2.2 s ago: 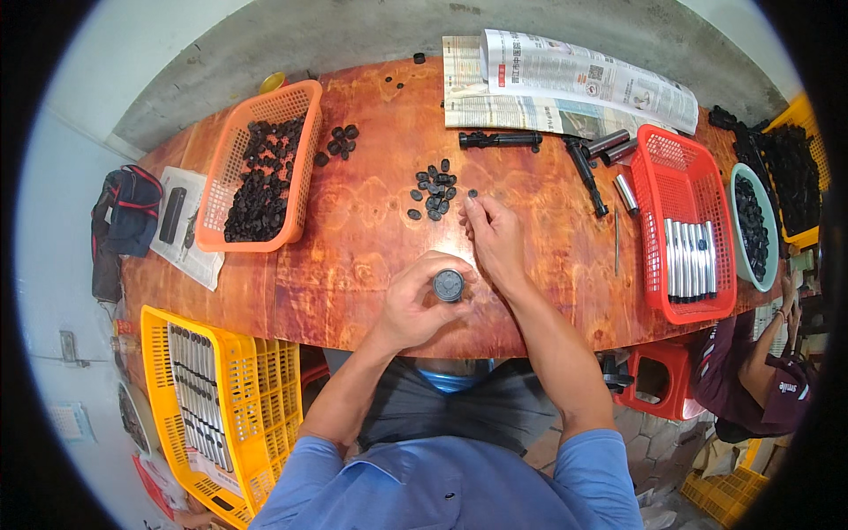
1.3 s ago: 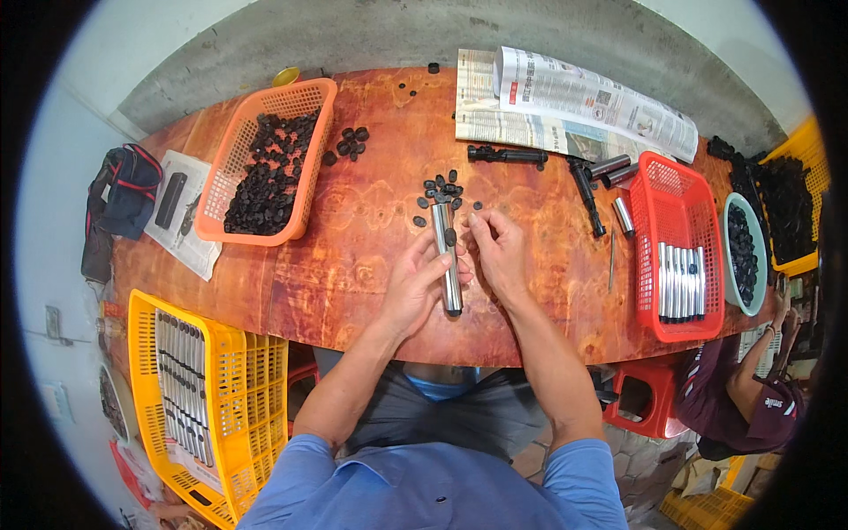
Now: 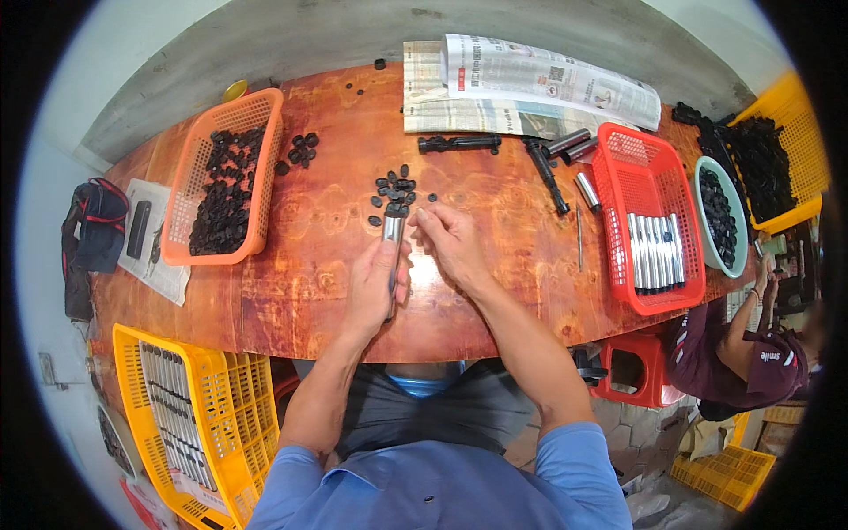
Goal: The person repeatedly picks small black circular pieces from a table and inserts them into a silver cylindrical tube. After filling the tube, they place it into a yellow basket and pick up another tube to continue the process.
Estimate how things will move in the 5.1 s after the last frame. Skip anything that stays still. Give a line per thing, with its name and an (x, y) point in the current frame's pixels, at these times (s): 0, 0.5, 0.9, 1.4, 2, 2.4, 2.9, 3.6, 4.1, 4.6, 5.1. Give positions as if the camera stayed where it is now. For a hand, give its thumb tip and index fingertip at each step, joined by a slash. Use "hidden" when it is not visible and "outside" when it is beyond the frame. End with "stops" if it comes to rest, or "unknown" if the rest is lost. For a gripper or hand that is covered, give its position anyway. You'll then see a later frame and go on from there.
long silver tube with black oval switch: (390, 262) (383, 265) (388, 280) (376, 280) (402, 278) (404, 286) (386, 286) (397, 290) (417, 295) (428, 307) (430, 306)
short silver metal sleeve: (588, 191) (588, 191) (588, 191) (588, 191) (588, 191) (588, 191) (588, 191) (581, 182) (549, 206) (461, 271) (461, 272)
left hand: (387, 238)/(408, 250) (363, 234)/(403, 237) (367, 247)/(410, 252) (359, 252)/(393, 259) (411, 294)/(414, 279) (418, 309)/(417, 277) (378, 292)/(405, 269) (385, 286)/(420, 254) (413, 313)/(433, 300) (416, 329)/(431, 320) (422, 328)/(428, 323)
right hand: (418, 213)/(412, 227) (422, 216)/(420, 216) outside outside (521, 259)/(521, 250) (459, 287)/(457, 276) (561, 236)/(563, 225) (586, 184)/(589, 181) (556, 203)/(556, 185) (468, 278)/(467, 248) (460, 278)/(466, 247)

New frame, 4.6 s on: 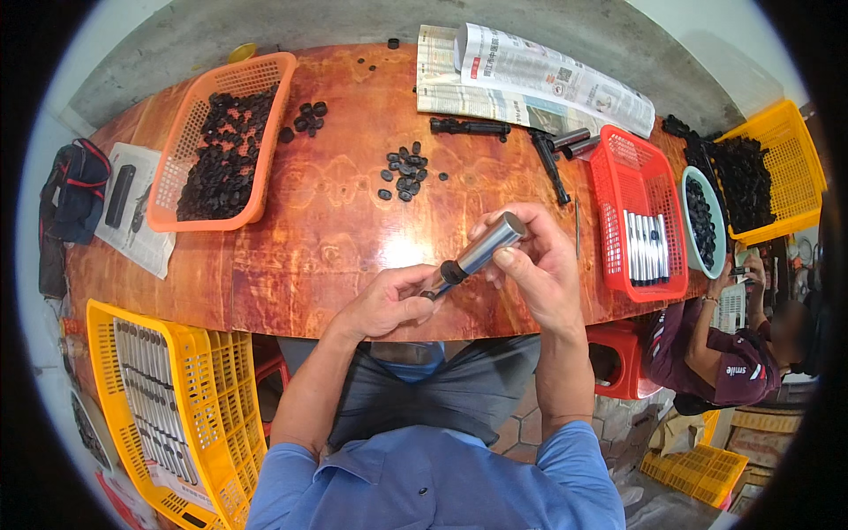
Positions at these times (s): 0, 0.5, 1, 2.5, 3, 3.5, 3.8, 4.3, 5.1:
long silver tube with black oval switch: (441, 282) (442, 282) (441, 282) (447, 295) (456, 298) (419, 298) (421, 301) (419, 294) (418, 252)
short silver metal sleeve: (490, 244) (487, 245) (482, 244) (509, 267) (517, 263) (550, 221) (563, 203) (579, 181) (579, 181)
left hand: (433, 303)/(440, 297) (437, 303)/(437, 301) (435, 307)/(453, 277) (443, 314)/(455, 277) (451, 317)/(455, 281) (428, 286)/(442, 283) (426, 286)/(442, 286) (425, 277)/(441, 283) (411, 269)/(410, 242)
right hand: (498, 251)/(494, 222) (488, 250)/(493, 222) (478, 252)/(492, 223) (557, 205)/(536, 269) (557, 205)/(540, 261) (562, 150)/(577, 157) (563, 154)/(576, 156) (454, 234)/(450, 238) (446, 253)/(441, 236)

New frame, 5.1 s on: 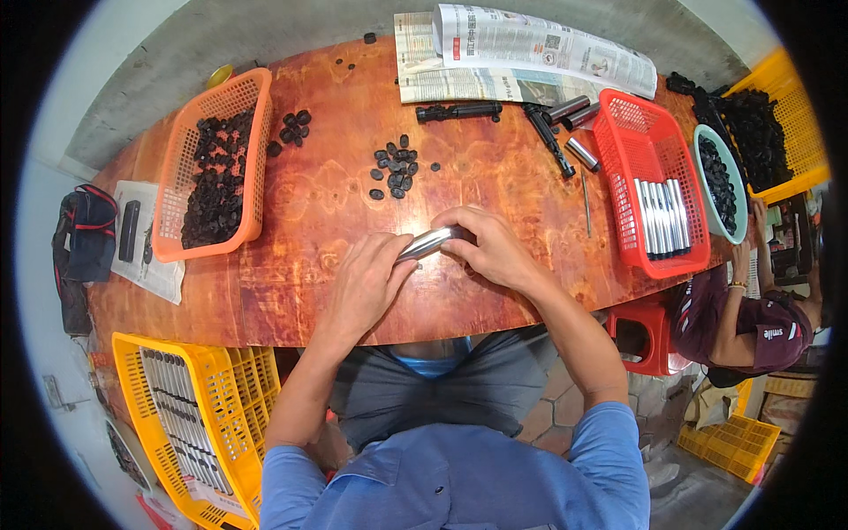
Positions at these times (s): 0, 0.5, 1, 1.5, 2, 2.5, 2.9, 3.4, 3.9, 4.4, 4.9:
long silver tube with black oval switch: (419, 248) (428, 259) (430, 266) (421, 264) (408, 278) (404, 258) (402, 249) (402, 263) (385, 271) (385, 273) (398, 271)
left hand: (413, 266)/(408, 239) (419, 274)/(423, 248) (414, 287)/(424, 261) (398, 250)/(431, 242) (387, 249)/(430, 264) (412, 255)/(416, 235) (411, 257)/(404, 226) (406, 256)/(411, 234) (386, 261)/(395, 250) (385, 261)/(395, 253) (391, 257)/(405, 242)
right hand: (447, 245)/(441, 229) (419, 213)/(431, 188) (426, 224)/(437, 199) (471, 182)/(463, 188) (459, 188)/(459, 197) (440, 211)/(438, 205) (411, 245)/(416, 233) (417, 250)/(425, 238) (432, 174)/(428, 163) (428, 180)/(425, 170) (452, 208)/(450, 199)

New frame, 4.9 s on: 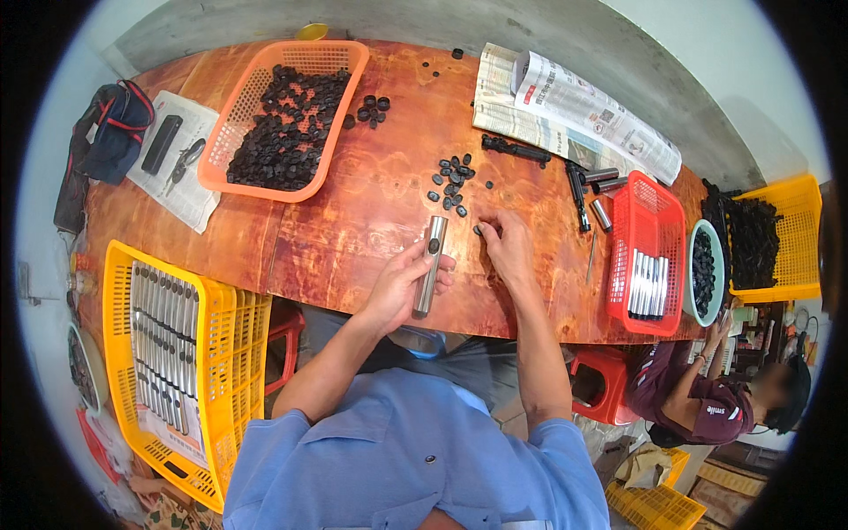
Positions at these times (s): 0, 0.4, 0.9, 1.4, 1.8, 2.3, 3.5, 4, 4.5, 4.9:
long silver tube with black oval switch: (429, 266) (431, 270) (432, 270) (436, 273) (430, 281) (435, 298) (429, 254) (431, 260) (440, 260) (439, 264)
small black oval button cap: (477, 231) (468, 233) (466, 235) (445, 256) hidden hidden hidden hidden hidden hidden
left hand: (429, 253)/(441, 243) (433, 257)/(443, 244) (432, 259)/(443, 244) (436, 264)/(448, 247) (434, 261)/(445, 260) (445, 269)/(458, 288) (436, 265)/(442, 240) (436, 270)/(441, 248) stops
right hand: (486, 227)/(485, 219) (483, 241)/(483, 222) (468, 241)/(476, 226) (452, 269)/(455, 253) (452, 273)/(454, 255) (459, 258)/(454, 250) (463, 248)/(460, 236) (464, 263)/(462, 250) (463, 233)/(472, 226) (460, 220)/(482, 200)

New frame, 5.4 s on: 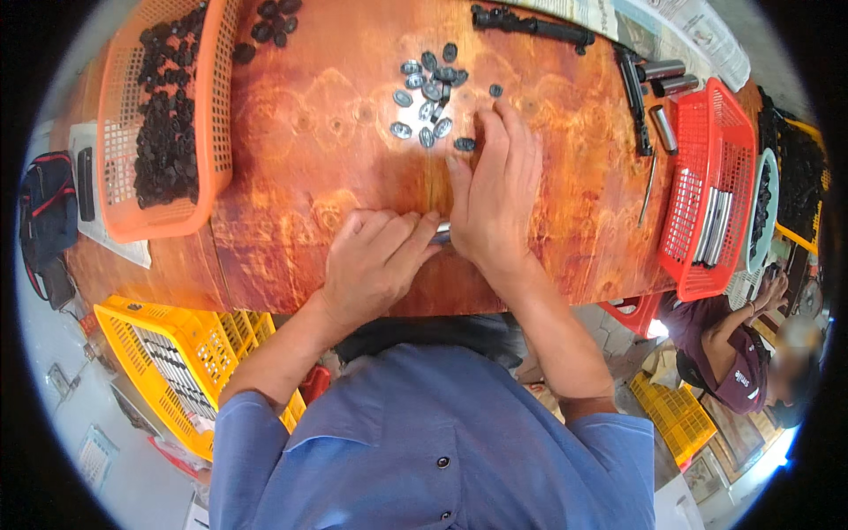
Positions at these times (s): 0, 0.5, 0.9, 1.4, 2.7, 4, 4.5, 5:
long silver tube with black oval switch: (440, 235) (437, 227) (436, 219) (432, 219) (395, 227) (402, 244) (407, 234) (413, 229)
left hand: (430, 248)/(432, 214) (426, 242)/(432, 213) (432, 234)/(436, 206) (429, 235)/(432, 207) (375, 195)/(408, 186) (385, 199)/(435, 205) (395, 195)/(436, 205) (403, 199)/(437, 187)
right hand: (451, 156)/(489, 107) (450, 153)/(486, 105) (451, 149)/(491, 98) (449, 145)/(484, 95) (502, 144)/(506, 116) (486, 142)/(492, 121) stops

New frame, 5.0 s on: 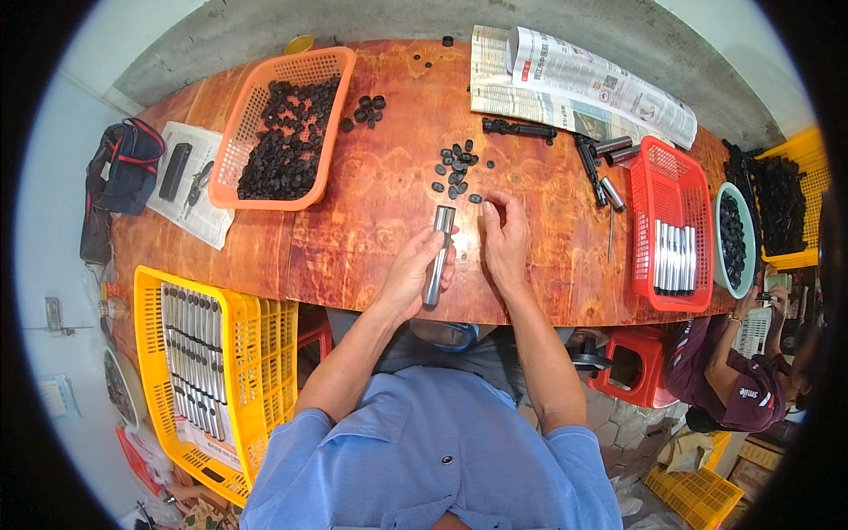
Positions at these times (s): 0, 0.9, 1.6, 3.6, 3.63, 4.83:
long silver tube with black oval switch: (439, 256) (438, 251) (452, 235) (434, 251) (435, 248) (442, 260)
left hand: (435, 231)/(457, 231) (430, 218)/(459, 231) (456, 244)/(452, 213) (429, 233)/(440, 220) (429, 233)/(439, 220) (431, 244)/(451, 233)
right hand: (488, 205)/(492, 195) (487, 206)/(491, 196) (466, 234)/(469, 217) (448, 165)/(448, 160) (447, 167)/(447, 161) (499, 244)/(498, 228)

